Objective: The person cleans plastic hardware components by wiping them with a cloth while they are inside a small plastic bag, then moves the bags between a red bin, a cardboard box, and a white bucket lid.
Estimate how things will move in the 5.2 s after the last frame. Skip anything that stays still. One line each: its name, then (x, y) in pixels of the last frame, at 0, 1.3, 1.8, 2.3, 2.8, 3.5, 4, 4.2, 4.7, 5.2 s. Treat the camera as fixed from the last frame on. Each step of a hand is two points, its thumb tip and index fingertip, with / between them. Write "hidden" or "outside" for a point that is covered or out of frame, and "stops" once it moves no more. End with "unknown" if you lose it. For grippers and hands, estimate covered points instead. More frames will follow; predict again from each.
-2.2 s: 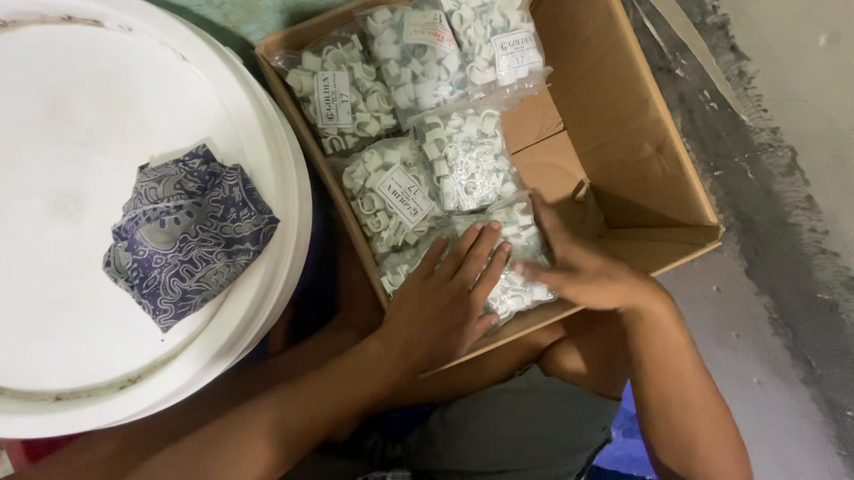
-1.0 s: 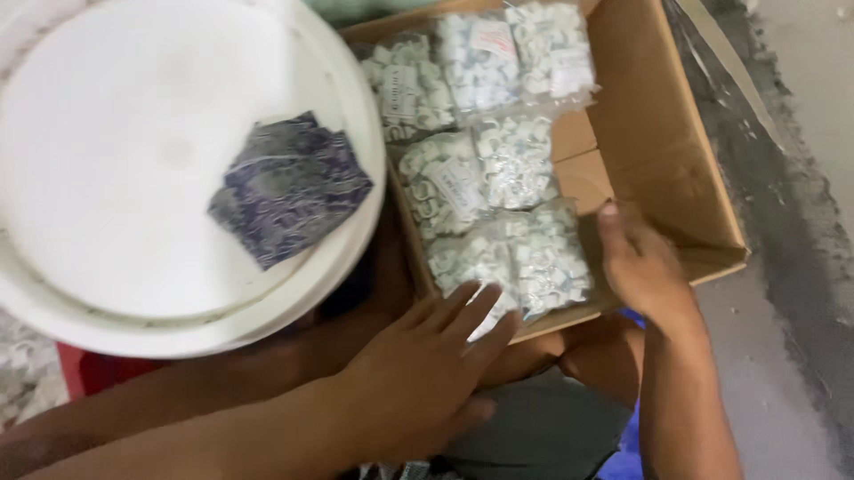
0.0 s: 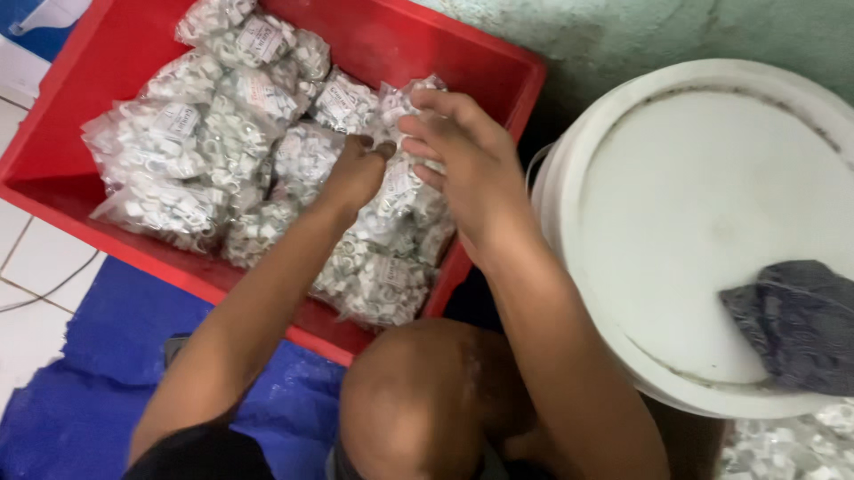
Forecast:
dark blue patterned cloth: (798, 324) (798, 324) (798, 324) (798, 324) (805, 303) (759, 187) (745, 242) (757, 192) (749, 243) (802, 249)
clear bag of white cable clips: (396, 197) (399, 121) (716, 204) (771, 240) (783, 242) (783, 240) (777, 229) (776, 243) (766, 236) (824, 235)
left hand: (390, 143)/(372, 141) (380, 128)/(369, 121) (654, 162)/(647, 127) (754, 279)/(775, 192) (733, 309)/(777, 168) (724, 308)/(751, 138) (716, 315)/(733, 141) (711, 317)/(732, 138) (710, 317)/(735, 142) (688, 261)/(763, 151)
right hand: (427, 113)/(409, 102) (406, 128)/(440, 105) (707, 235)/(816, 170) outside (840, 363)/(810, 272) (817, 226)/(788, 143) (802, 283)/(776, 216) (816, 239)/(781, 150) (787, 279)/(779, 220) (841, 312)/(838, 222)

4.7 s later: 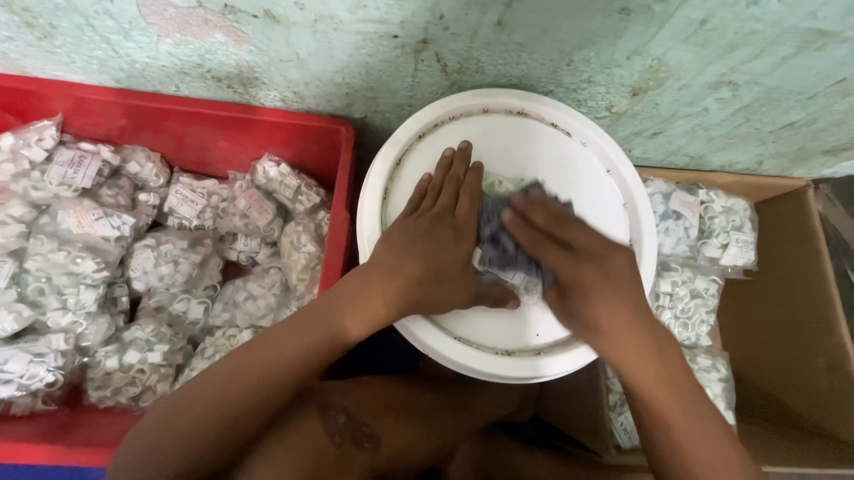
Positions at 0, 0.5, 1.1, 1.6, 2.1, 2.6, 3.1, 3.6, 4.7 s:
dark blue patterned cloth: (514, 236) (562, 225) (512, 175) (546, 244) (503, 173) (590, 214) (587, 184) (629, 175) (540, 212)
clear bag of white cable clips: (500, 233) (510, 225) (497, 223) (503, 221) (513, 229) (512, 232) (525, 240) (547, 211) (526, 245)
left hand: (516, 303)/(477, 162) (476, 266)/(484, 168) (510, 271)/(468, 166) (515, 254)/(474, 156) (520, 275)/(470, 162) (521, 230)/(437, 142) (521, 213)/(497, 152) (575, 246)/(570, 255) (526, 309)/(505, 163)
right hand: (550, 255)/(510, 217) (602, 265)/(567, 200) (555, 199)/(509, 147) (591, 269)/(559, 212) (543, 187)/(493, 149) (607, 223)/(581, 199) (555, 217)/(575, 176) (609, 189)/(617, 162) (584, 237)/(529, 187)

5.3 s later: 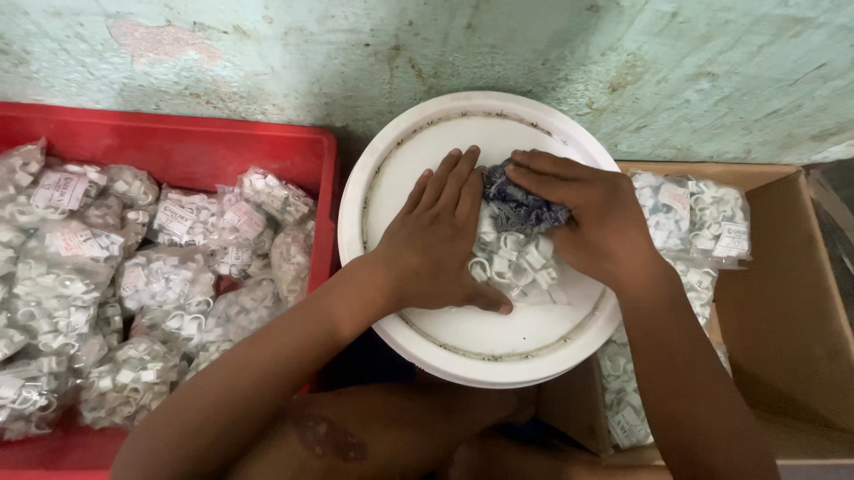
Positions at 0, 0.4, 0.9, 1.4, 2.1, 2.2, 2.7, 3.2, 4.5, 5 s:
dark blue patterned cloth: (523, 200) (546, 293) (549, 295) (526, 201) (522, 203) (519, 193) (523, 265) (525, 257) (523, 255) (519, 226)
clear bag of white cable clips: (514, 247) (507, 233) (510, 233) (513, 248) (512, 248) (510, 248) (501, 230) (501, 231) (506, 219) (495, 236)
left hand: (511, 313)/(479, 169) (502, 317)/(497, 169) (501, 322)/(498, 172) (507, 325)/(486, 166) (502, 326)/(481, 168) (506, 325)/(482, 166) (500, 331)/(485, 166) (504, 329)/(482, 165) (511, 275)/(489, 170) (513, 282)/(479, 162)
right hand: (570, 226)/(512, 171) (553, 317)/(523, 303) (557, 316)/(526, 300) (556, 215)/(511, 173) (556, 216)/(510, 173) (566, 217)/(509, 171) (566, 281)/(511, 246) (571, 278)/(518, 240) (571, 285)/(520, 229) (565, 244)/(512, 192)

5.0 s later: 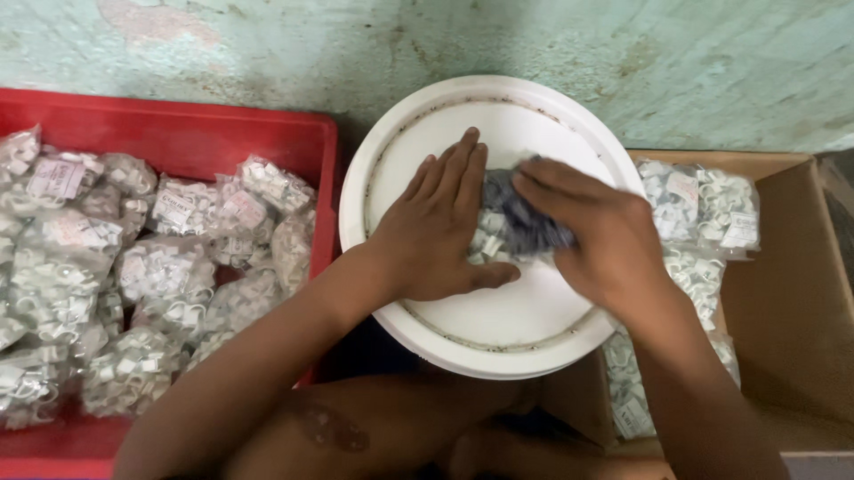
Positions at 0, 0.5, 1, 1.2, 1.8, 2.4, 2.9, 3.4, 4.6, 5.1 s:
dark blue patterned cloth: (524, 213) (524, 192) (555, 209) (554, 249) (515, 183) (520, 228) (504, 211) (492, 183) (524, 268) (554, 150)
clear bag of white cable clips: (500, 224) (506, 225) (512, 214) (506, 221) (508, 227) (497, 212) (493, 226) (500, 229) (499, 209) (517, 219)
left hand: (518, 272)/(484, 148) (514, 274)/(489, 158) (467, 235)/(498, 158) (474, 237)/(498, 152) (523, 277)/(485, 147) (519, 282)/(475, 145) (521, 287)/(461, 143) (521, 290)/(457, 146) (486, 292)/(462, 154) (516, 302)/(467, 139)
right hand: (572, 233)/(518, 178) (570, 206)/(512, 158) (584, 240)/(562, 178) (595, 294)/(564, 220) (558, 200)/(506, 142) (560, 247)/(512, 195) (531, 203)/(489, 175) (539, 193)/(478, 156) (563, 292)/(493, 278) (576, 189)/(598, 104)

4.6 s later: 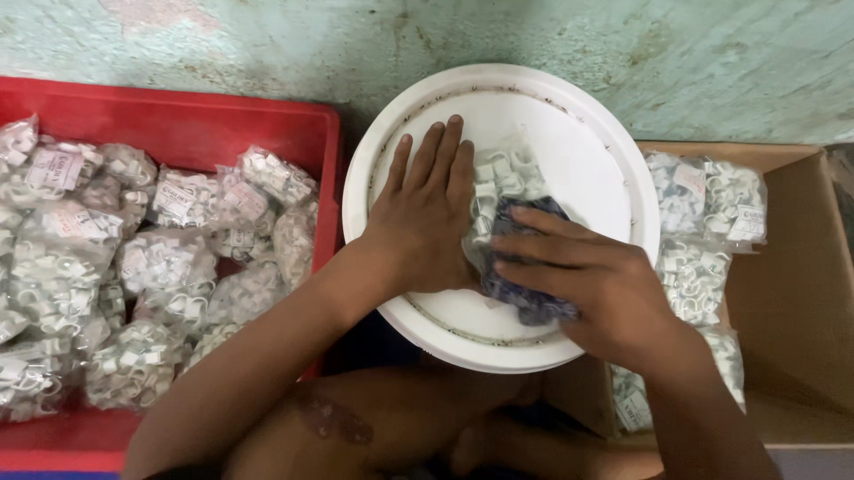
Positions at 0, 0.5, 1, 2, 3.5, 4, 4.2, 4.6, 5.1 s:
dark blue patterned cloth: (530, 260) (561, 139) (571, 182) stops
clear bag of white cable clips: (504, 200) (523, 210) (515, 227) (745, 293) (659, 266) (665, 264) (674, 267) (706, 279) (706, 279)
left hand: (490, 284)/(467, 144) (522, 295)/(473, 128) (520, 217)/(434, 180) (711, 297)/(665, 273) (718, 288)/(705, 297) (728, 291)/(719, 296) (758, 297)/(752, 313) (779, 327)/(801, 300) (615, 235)/(613, 203)
right hand: (570, 285)/(499, 270) (584, 179)/(608, 91) (530, 212)/(545, 218) (759, 307)/(741, 223) (699, 291)/(705, 269) (708, 297)/(714, 278) (727, 302)/(728, 280) (770, 297)/(758, 259) (626, 222)/(615, 180)

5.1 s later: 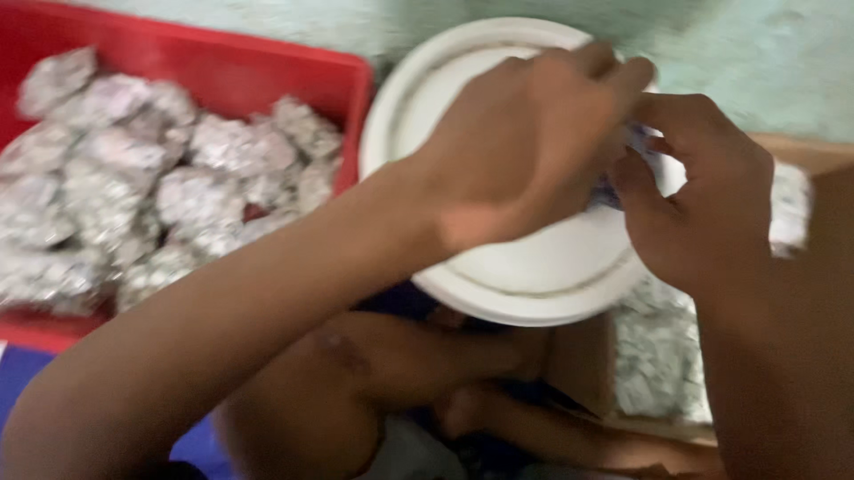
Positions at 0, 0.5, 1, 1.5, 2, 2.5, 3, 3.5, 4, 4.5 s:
dark blue patterned cloth: (627, 167) (627, 167) (627, 167) (627, 167) (627, 167) (627, 167) (601, 175) (526, 166) (511, 112) (503, 173)
clear bag of white cable clips: (318, 187) (318, 187) (318, 211) (284, 179) (409, 138) (521, 167) (520, 161) (500, 175) (507, 179) (513, 149)
left hand: (612, 148)/(613, 113) (222, 122)/(240, 134) (293, 167)/(302, 168) (273, 166)/(269, 166) (344, 132)/(385, 110) (519, 201)/(526, 126) (523, 198)/(536, 98) (507, 241)/(512, 86) (516, 238)/(503, 87) (504, 215)/(499, 80)
right hand: (631, 152)/(624, 107) (245, 153)/(208, 112) (282, 169)/(307, 140) (277, 166)/(303, 128) (417, 134)/(463, 66) (623, 150)/(637, 120) (592, 232)/(606, 138) (568, 174)/(534, 132) (553, 135)/(505, 68) (526, 179)/(501, 147)

